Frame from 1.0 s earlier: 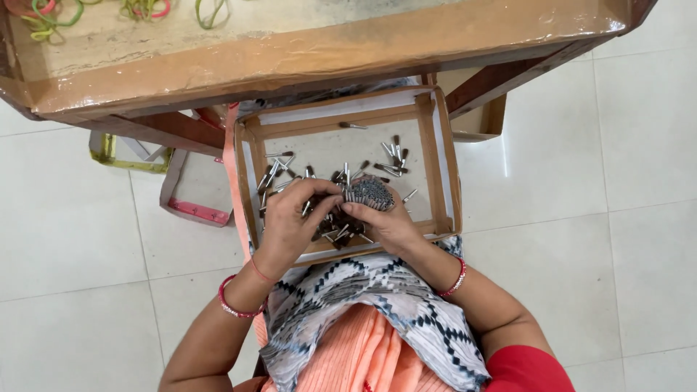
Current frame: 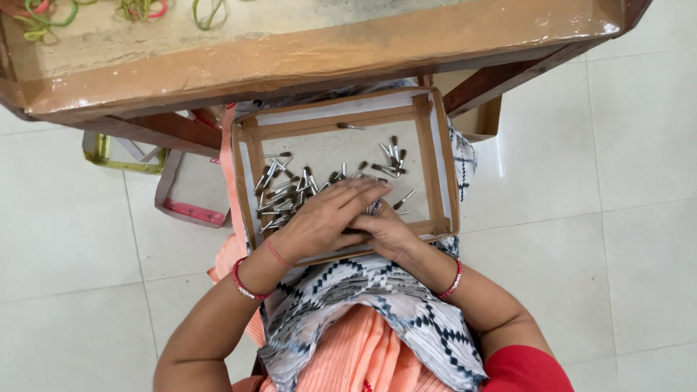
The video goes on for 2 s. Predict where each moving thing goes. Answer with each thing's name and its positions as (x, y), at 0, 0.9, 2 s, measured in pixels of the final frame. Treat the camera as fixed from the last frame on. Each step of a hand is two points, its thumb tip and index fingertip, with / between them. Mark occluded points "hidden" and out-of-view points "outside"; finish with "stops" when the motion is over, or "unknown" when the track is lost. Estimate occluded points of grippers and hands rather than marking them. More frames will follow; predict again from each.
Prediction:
bundle of metal-ferrule brush tips: (371, 203) (378, 197) (368, 188)
left hand: (367, 241)/(385, 188) (299, 196)/(303, 177) (346, 210)/(337, 170)
right hand: (349, 219)/(345, 195) (360, 206)/(359, 193) (351, 197)/(351, 182)

